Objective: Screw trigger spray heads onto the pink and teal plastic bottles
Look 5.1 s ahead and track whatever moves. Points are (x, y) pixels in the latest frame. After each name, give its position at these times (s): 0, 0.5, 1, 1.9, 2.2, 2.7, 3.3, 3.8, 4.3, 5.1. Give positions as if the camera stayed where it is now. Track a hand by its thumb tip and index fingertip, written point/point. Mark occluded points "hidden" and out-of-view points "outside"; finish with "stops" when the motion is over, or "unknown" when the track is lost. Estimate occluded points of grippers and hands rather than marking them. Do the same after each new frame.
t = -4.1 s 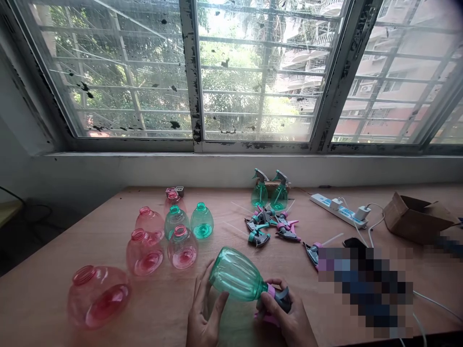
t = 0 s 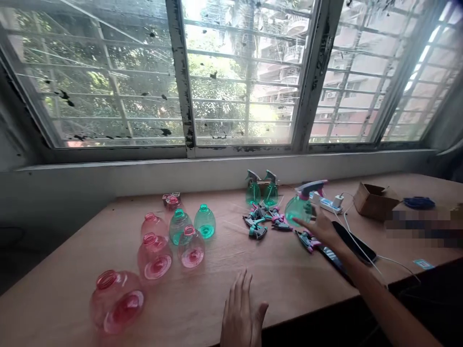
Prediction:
teal bottle with pink and grey spray head: (300, 209) (294, 202) (289, 197) stops
pink ribbed plastic bottle: (191, 248) (191, 248) (191, 248) (234, 272) (232, 267) (247, 271) (244, 269) (235, 268) (243, 274) (237, 273)
pink and grey trigger spray head: (307, 240) (307, 240) (307, 240) (289, 267) (330, 261) (311, 258) (309, 257) (274, 266) (283, 279) (280, 282)
left hand: (260, 301)/(250, 274) (266, 307)/(257, 282) (251, 293)/(245, 275) (244, 283)/(218, 264) (232, 280)/(222, 257) (238, 287)/(243, 262) (236, 287)/(241, 261) (231, 274)/(205, 262) (249, 287)/(222, 262) (239, 272)/(216, 262)

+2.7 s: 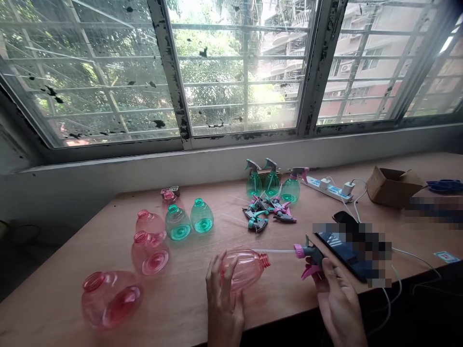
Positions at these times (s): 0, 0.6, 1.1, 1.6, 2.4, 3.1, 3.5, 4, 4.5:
pink ribbed plastic bottle: (243, 269) (240, 267) (231, 265) (239, 272) (233, 270) (239, 268) stops
pink and grey trigger spray head: (312, 257) (310, 256) (270, 269) (278, 284) (275, 287) (280, 287) (280, 285) stops
left hand: (233, 285)/(237, 261) (231, 285)/(235, 260) (225, 273)/(201, 259) (243, 288)/(217, 259) (232, 272)/(211, 259) (235, 280)/(214, 257) (241, 284)/(218, 256) (237, 282)/(218, 257) (237, 279)/(219, 257)
right hand: (326, 258)/(322, 253) (322, 257)/(319, 253) (275, 271)/(277, 269) (264, 287)/(263, 276) (259, 293)/(260, 278) (263, 290)/(264, 285) (265, 286)/(267, 281) stops

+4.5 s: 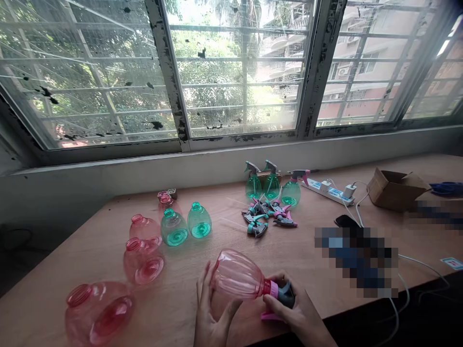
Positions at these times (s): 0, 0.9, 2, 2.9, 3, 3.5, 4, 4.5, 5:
pink ribbed plastic bottle: (238, 275) (232, 267) (235, 272) stops
pink and grey trigger spray head: (282, 295) (272, 281) (277, 287) stops
left hand: (236, 290)/(217, 265) (218, 270)/(210, 258) (236, 286)/(210, 261) (235, 286)/(214, 263) (238, 287)/(214, 261) (238, 291)/(213, 263) (231, 289)/(215, 261) (234, 290)/(214, 261) (229, 289)/(211, 261)
right hand: (265, 296)/(266, 289) (255, 279)/(258, 277) (260, 283)/(261, 279) (259, 286)/(260, 282) (261, 281)/(262, 278) (263, 285)/(263, 280) (265, 281)/(264, 278) (265, 284)/(263, 280) (262, 285)/(263, 279)

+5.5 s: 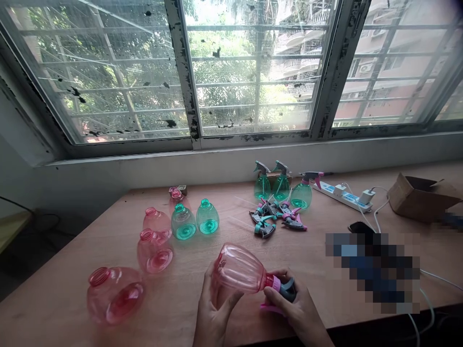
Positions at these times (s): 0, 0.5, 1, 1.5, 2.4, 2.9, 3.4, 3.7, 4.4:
left hand: (238, 285)/(219, 259) (238, 284)/(219, 257) (234, 282)/(214, 256) (233, 284)/(216, 258) (246, 294)/(220, 259) (244, 292)/(220, 258) (244, 293)/(221, 259) (238, 286)/(219, 260) (238, 287)/(222, 260)

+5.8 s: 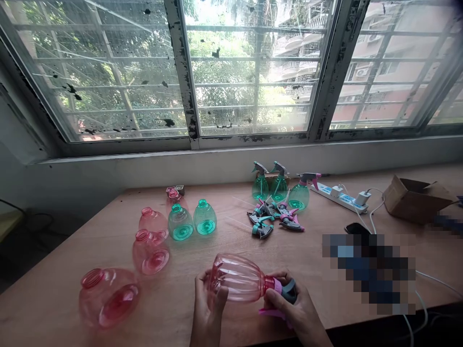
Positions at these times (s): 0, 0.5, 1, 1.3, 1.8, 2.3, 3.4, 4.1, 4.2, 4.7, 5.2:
pink ribbed plastic bottle: (238, 278) (239, 286) (241, 286) (243, 288) (245, 283) (245, 282) (247, 280) (246, 283) (246, 283) (245, 283) (245, 279)
left hand: (224, 284)/(215, 268) (217, 283)/(218, 262) (233, 288)/(221, 261) (239, 302)/(222, 260) (243, 298)/(222, 258) (245, 303)/(220, 258) (243, 297)/(225, 259) (244, 303)/(222, 259) (242, 298)/(223, 260) (242, 299)/(224, 259) (237, 294)/(223, 260)
right hand: (267, 289)/(267, 283) (268, 288)/(269, 284) (272, 283)/(274, 286) (273, 285)/(275, 289) (273, 281)/(276, 285) (273, 284)/(276, 287) (275, 283)/(278, 286) (274, 288)/(276, 288) (274, 287)/(276, 289) (274, 285)/(275, 287) (273, 284)/(274, 288)

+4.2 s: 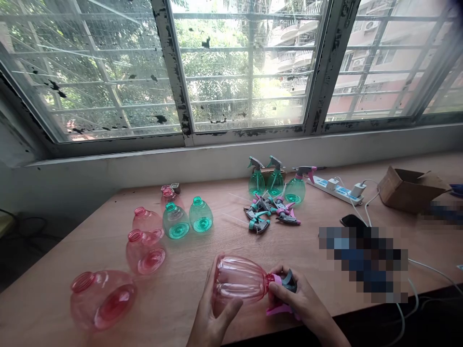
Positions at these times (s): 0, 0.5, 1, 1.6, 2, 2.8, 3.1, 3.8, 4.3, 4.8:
left hand: (236, 296)/(219, 258) (237, 296)/(219, 257) (232, 292)/(218, 258) (238, 299)/(219, 258) (239, 297)/(218, 257) (228, 291)/(217, 263) (231, 290)/(218, 261) (229, 293)/(220, 264) (230, 290)/(219, 259) (234, 299)/(217, 260)
right hand: (269, 283)/(272, 284) (269, 280)/(270, 282) (268, 279)/(269, 283) (270, 278)/(270, 284) (269, 280)/(270, 284) (271, 278)/(271, 276) (270, 279)/(271, 277) (270, 278)/(268, 276) (275, 271)/(267, 278) (278, 267)/(261, 273)

